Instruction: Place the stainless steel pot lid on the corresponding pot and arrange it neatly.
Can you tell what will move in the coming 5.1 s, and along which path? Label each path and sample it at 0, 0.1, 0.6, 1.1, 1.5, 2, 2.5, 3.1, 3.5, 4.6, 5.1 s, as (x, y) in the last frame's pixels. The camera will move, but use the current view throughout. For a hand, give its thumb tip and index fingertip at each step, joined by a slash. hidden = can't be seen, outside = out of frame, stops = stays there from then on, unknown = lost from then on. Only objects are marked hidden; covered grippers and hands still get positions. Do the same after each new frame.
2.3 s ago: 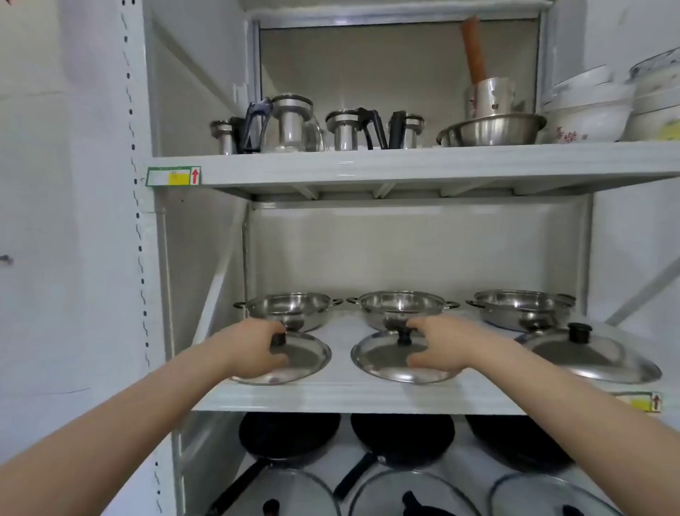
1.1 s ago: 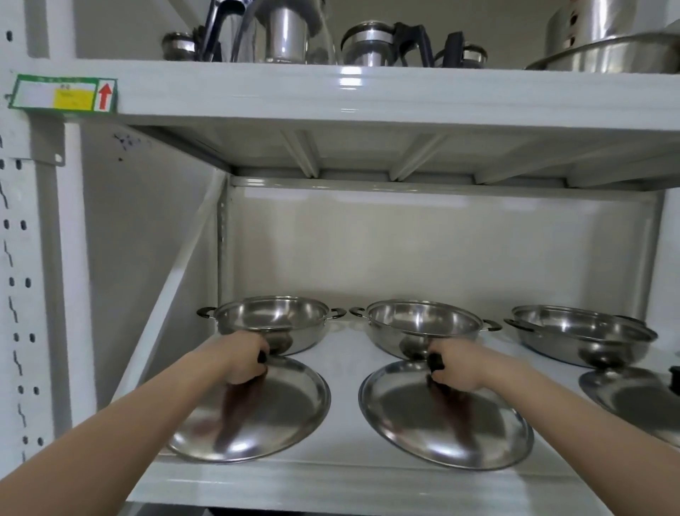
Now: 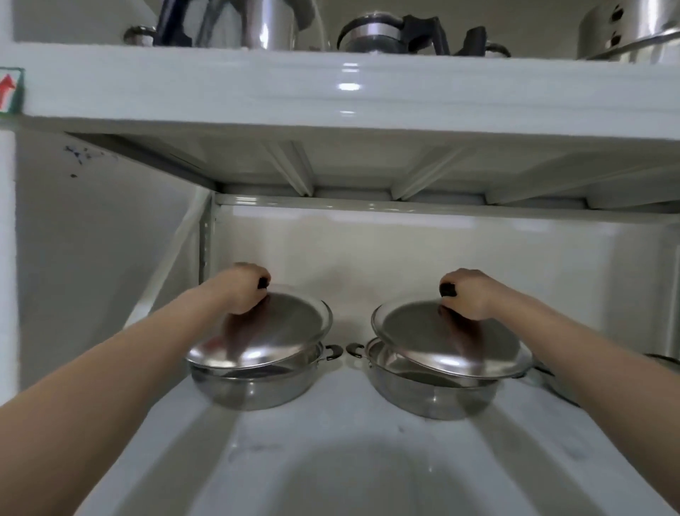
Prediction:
stainless steel lid with black knob: (258, 328) (261, 328) (265, 347) (263, 354) (263, 355) (260, 358) (251, 346) stops
stainless steel lid with black knob: (450, 337) (446, 341) (437, 356) stops
left hand: (267, 286)/(266, 278) (271, 289)/(269, 283) (273, 309)/(270, 306) (270, 318)/(262, 322) (265, 319)/(259, 321) (265, 320)/(258, 324) (283, 315)/(277, 293) (418, 357)/(408, 322) (538, 384)/(510, 342) (539, 373)/(535, 370) (546, 372)/(546, 374)
right hand: (444, 297)/(448, 297) (437, 303)/(444, 305) (431, 324)/(437, 327) (424, 329)/(431, 331) (425, 329)/(433, 332) (427, 329)/(434, 333) (425, 324)/(426, 298) (536, 370)/(518, 326) outside/(671, 359) outside outside

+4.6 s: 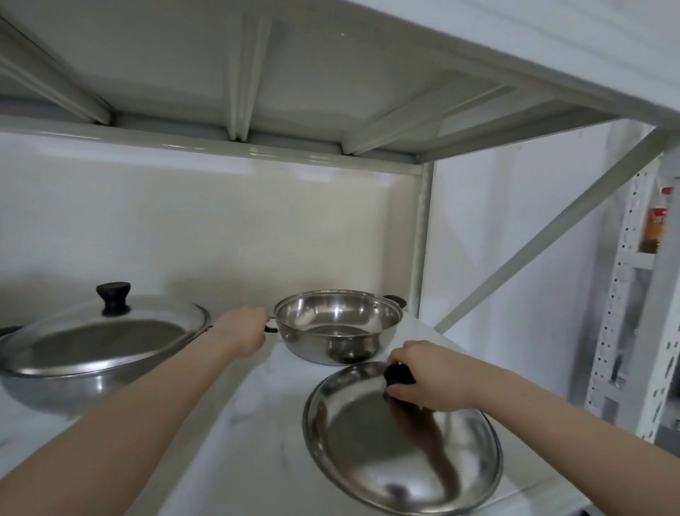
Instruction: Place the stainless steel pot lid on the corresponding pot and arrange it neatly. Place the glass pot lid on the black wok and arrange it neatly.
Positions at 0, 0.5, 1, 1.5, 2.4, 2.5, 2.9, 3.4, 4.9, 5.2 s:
stainless steel lid with black knob: (402, 434) (457, 368) (368, 295) (339, 309) (339, 311) (339, 312) (339, 312) (339, 312) (339, 312) hidden
left hand: (255, 331)/(259, 327) (261, 329)/(269, 329) (269, 326)/(268, 329) (269, 329)/(264, 335) (264, 330)/(264, 319) (258, 321)/(257, 301) (218, 328)/(220, 271) outside/(156, 382) outside outside
right hand: (386, 384)/(396, 373) (444, 308)/(443, 298) (357, 262)/(370, 269) (333, 284)/(340, 287) (329, 284)/(340, 279) (330, 279)/(337, 263) (361, 308)/(348, 268) (399, 435)/(377, 340) outside outside

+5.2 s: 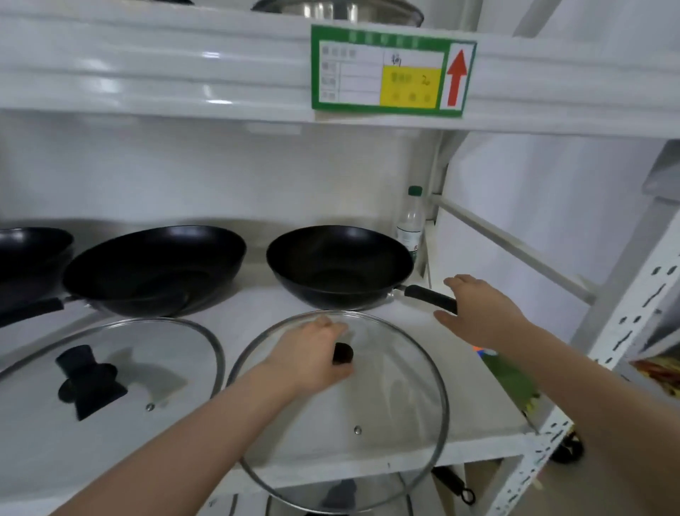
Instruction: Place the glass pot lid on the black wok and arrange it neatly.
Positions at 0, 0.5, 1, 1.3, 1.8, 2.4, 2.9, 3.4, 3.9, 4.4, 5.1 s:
glass lid with dark knob: (338, 407) (338, 410) (341, 417) (327, 306) (334, 248) (337, 258) (338, 259) (340, 259) (339, 254) stops
left hand: (354, 362)/(349, 326) (360, 354)/(344, 338) (350, 377)/(326, 367) (351, 261)/(333, 250) (352, 221)/(340, 214) (354, 234)/(342, 228) (354, 235)/(343, 231) (346, 241)/(336, 223) (275, 265)/(277, 219) (90, 341)/(91, 266) outside
right hand: (435, 309)/(446, 285) (437, 301)/(453, 306) (438, 303)/(453, 304) (439, 303)/(450, 306) (437, 300)/(449, 304) (434, 301)/(443, 303) (433, 302)/(441, 301) (434, 301)/(444, 302) (367, 287)/(369, 238) (274, 315)/(278, 247) (48, 323)/(84, 254)

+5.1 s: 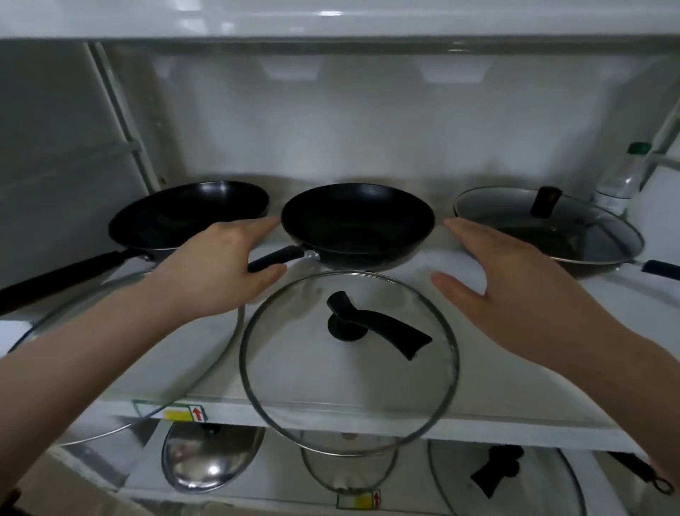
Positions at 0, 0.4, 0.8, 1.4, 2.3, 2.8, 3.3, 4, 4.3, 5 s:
glass lid with long black handle: (348, 362) (348, 362) (348, 362) (375, 376) (374, 203) (354, 212) (360, 219) stops
left hand: (288, 261)/(288, 207) (274, 265)/(275, 212) (271, 268)/(263, 241) (274, 266)/(268, 260) (274, 265)/(269, 260) (275, 261)/(272, 252) (276, 263)/(273, 252) (275, 263)/(270, 253) (276, 265)/(271, 255) (260, 271)/(253, 237)
right hand: (432, 272)/(442, 208) (379, 279)/(389, 218) (341, 306)/(356, 280) (370, 336)/(384, 338) (389, 171)/(395, 179) (350, 186)/(368, 180) (354, 195)/(371, 189) (353, 195)/(370, 189) (354, 190)/(370, 191) (356, 234)/(361, 199)

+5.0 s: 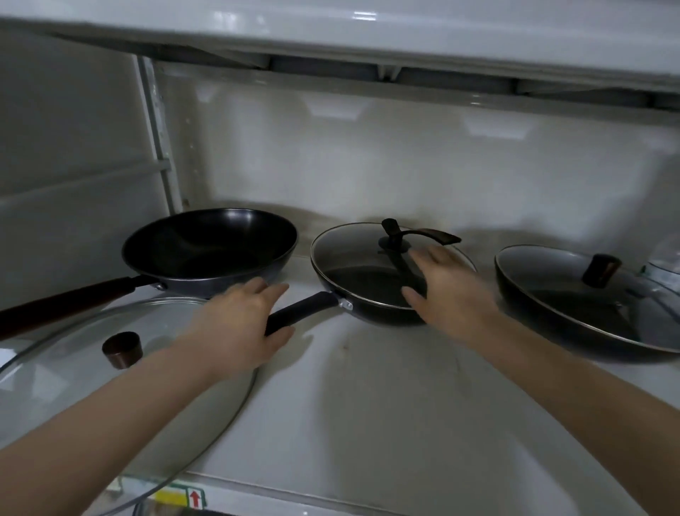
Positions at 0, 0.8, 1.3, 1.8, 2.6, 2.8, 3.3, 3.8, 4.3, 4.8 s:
glass lid with brown wooden knob: (119, 394) (119, 394) (119, 394) (119, 394) (135, 426) (122, 424) (23, 346) (154, 212) (213, 234) (216, 246)
left hand: (296, 323)/(289, 280) (62, 359)/(82, 256) outside (32, 325)/(49, 295) (36, 314)/(61, 285) (31, 308)/(66, 292) (22, 305)/(67, 282) (28, 310)/(59, 272) (27, 313)/(54, 274) outside/(49, 272)
right hand: (405, 288)/(411, 250) (240, 326)/(265, 241) (75, 312)/(122, 235) (71, 354)/(115, 318) (99, 394)/(138, 393) (87, 397)/(134, 398) (43, 280)/(86, 288) (153, 161)/(186, 167) (201, 197)/(223, 201) (206, 213)/(224, 215)

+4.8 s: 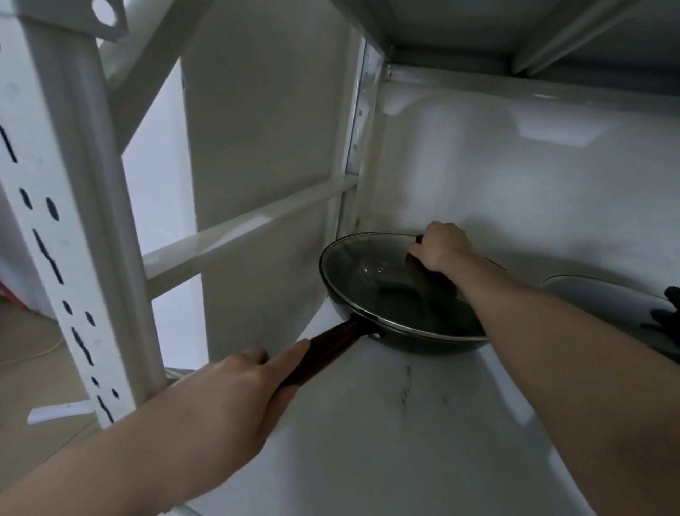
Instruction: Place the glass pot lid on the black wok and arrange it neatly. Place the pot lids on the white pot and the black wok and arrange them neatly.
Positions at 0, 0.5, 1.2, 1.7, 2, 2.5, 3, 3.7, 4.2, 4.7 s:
left hand: (279, 404)/(321, 320) (289, 393)/(323, 323) (302, 370)/(323, 316) (310, 399)/(317, 314) (371, 475)/(349, 302) outside/(540, 507) outside outside outside outside
right hand: (414, 244)/(430, 249) (409, 243)/(424, 249) (412, 245)/(424, 240) (490, 297)/(508, 230) (614, 433)/(660, 266) outside outside outside outside outside/(439, 515)

